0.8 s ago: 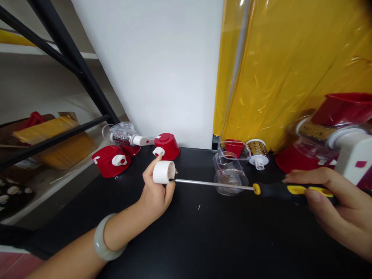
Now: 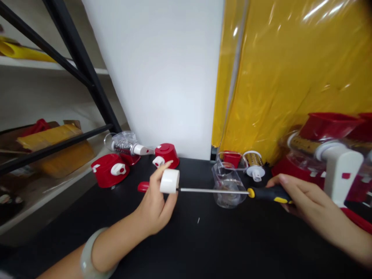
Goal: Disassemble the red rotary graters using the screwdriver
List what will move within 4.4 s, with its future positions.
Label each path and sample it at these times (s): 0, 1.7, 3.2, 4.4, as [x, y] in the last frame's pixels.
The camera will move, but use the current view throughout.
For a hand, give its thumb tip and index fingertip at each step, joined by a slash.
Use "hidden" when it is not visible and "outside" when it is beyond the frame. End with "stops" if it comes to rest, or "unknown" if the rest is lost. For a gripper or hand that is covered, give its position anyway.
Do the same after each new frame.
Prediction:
screwdriver with black and yellow handle: [251, 192] [250, 208] [249, 208] [248, 214]
left hand: [177, 196]/[170, 166] [158, 184]/[172, 163] [154, 200]/[163, 167] [154, 200]/[163, 168]
right hand: [275, 179]/[269, 194] [289, 227]/[308, 234] [285, 205]/[276, 214] [273, 201]/[266, 218]

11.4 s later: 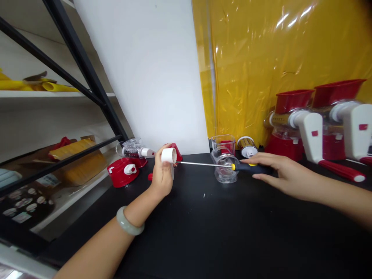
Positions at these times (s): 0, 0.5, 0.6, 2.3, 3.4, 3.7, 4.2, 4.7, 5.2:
screwdriver with black and yellow handle: [234, 167] [235, 167] [233, 170] [230, 184] [231, 183] [231, 184] [231, 182] [233, 180] [237, 170]
white crank handle with red grip: [169, 159] [173, 178] [174, 180] [170, 188] [170, 188] [170, 188] [172, 185] [175, 174] [172, 160]
left hand: [166, 162]/[169, 145] [185, 161]/[180, 166] [188, 165]/[180, 172] unknown
right hand: [253, 174]/[242, 163] [253, 171]/[246, 165] [251, 175]/[243, 169] [245, 187]/[239, 182] [246, 189]/[239, 181] [247, 189]/[240, 182] [247, 187]/[241, 181] [248, 185]/[246, 181] [255, 183]/[248, 175]

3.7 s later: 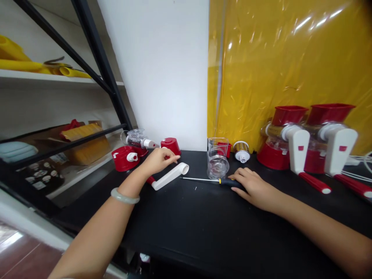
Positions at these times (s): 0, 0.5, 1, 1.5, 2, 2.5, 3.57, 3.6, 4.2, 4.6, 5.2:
screwdriver with black and yellow handle: [220, 181] [221, 179] [223, 178] [226, 170] [224, 172] [224, 171] [226, 169] [226, 168] [227, 164] [231, 160] [232, 163]
white crank handle with red grip: [167, 177] [169, 175] [173, 166] [172, 154] [173, 155] [172, 151] [170, 149] [170, 149] [171, 148] [176, 150] [176, 151]
left hand: [180, 153]/[178, 158] [184, 175]/[180, 168] [180, 167]/[177, 163] [180, 149]/[177, 137] [182, 152]/[179, 139] [180, 152]/[177, 138] [175, 153]/[172, 137] [174, 152]/[171, 137] [175, 152]/[172, 136] [180, 155]/[176, 137] [180, 155]/[176, 138]
right hand: [233, 186]/[229, 180] [233, 185]/[230, 180] [235, 183]/[233, 180] [239, 182]/[235, 175] [238, 185]/[234, 177] [237, 185]/[233, 176] [237, 175]/[244, 180] [238, 176]/[244, 177] [244, 162]/[244, 163] [259, 150]/[246, 160] [250, 155]/[246, 162]

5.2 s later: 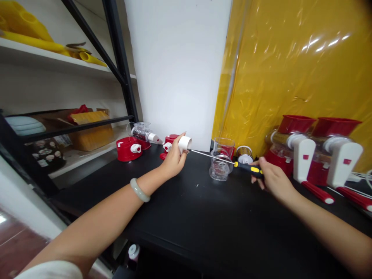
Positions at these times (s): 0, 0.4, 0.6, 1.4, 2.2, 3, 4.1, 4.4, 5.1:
screwdriver with black and yellow handle: [236, 164] [236, 160] [234, 162] [234, 162] [236, 161] [237, 163] [240, 163] stops
right hand: [256, 158]/[250, 165] [259, 160]/[256, 158] [258, 158]/[252, 163] [254, 167]/[258, 156] [251, 164]/[250, 160] [254, 164]/[254, 161] [257, 162]/[259, 159] [261, 161]/[264, 157] [260, 162]/[261, 158]

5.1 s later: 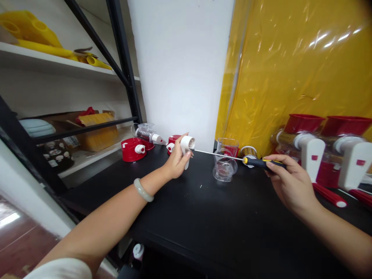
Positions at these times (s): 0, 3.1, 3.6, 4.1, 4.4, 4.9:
screwdriver with black and yellow handle: [246, 160] [240, 168] [246, 167] [250, 164] [247, 157] [251, 155]
left hand: [189, 154]/[186, 135] [191, 155]/[185, 134] [193, 157]/[189, 136] [188, 149]/[187, 134] [191, 149]/[185, 129] [193, 157]/[192, 146]
right hand: [266, 162]/[267, 159] [273, 157]/[263, 158] [264, 160]/[263, 167] [267, 157]/[265, 161] [261, 159]/[255, 158] [264, 153]/[264, 153]

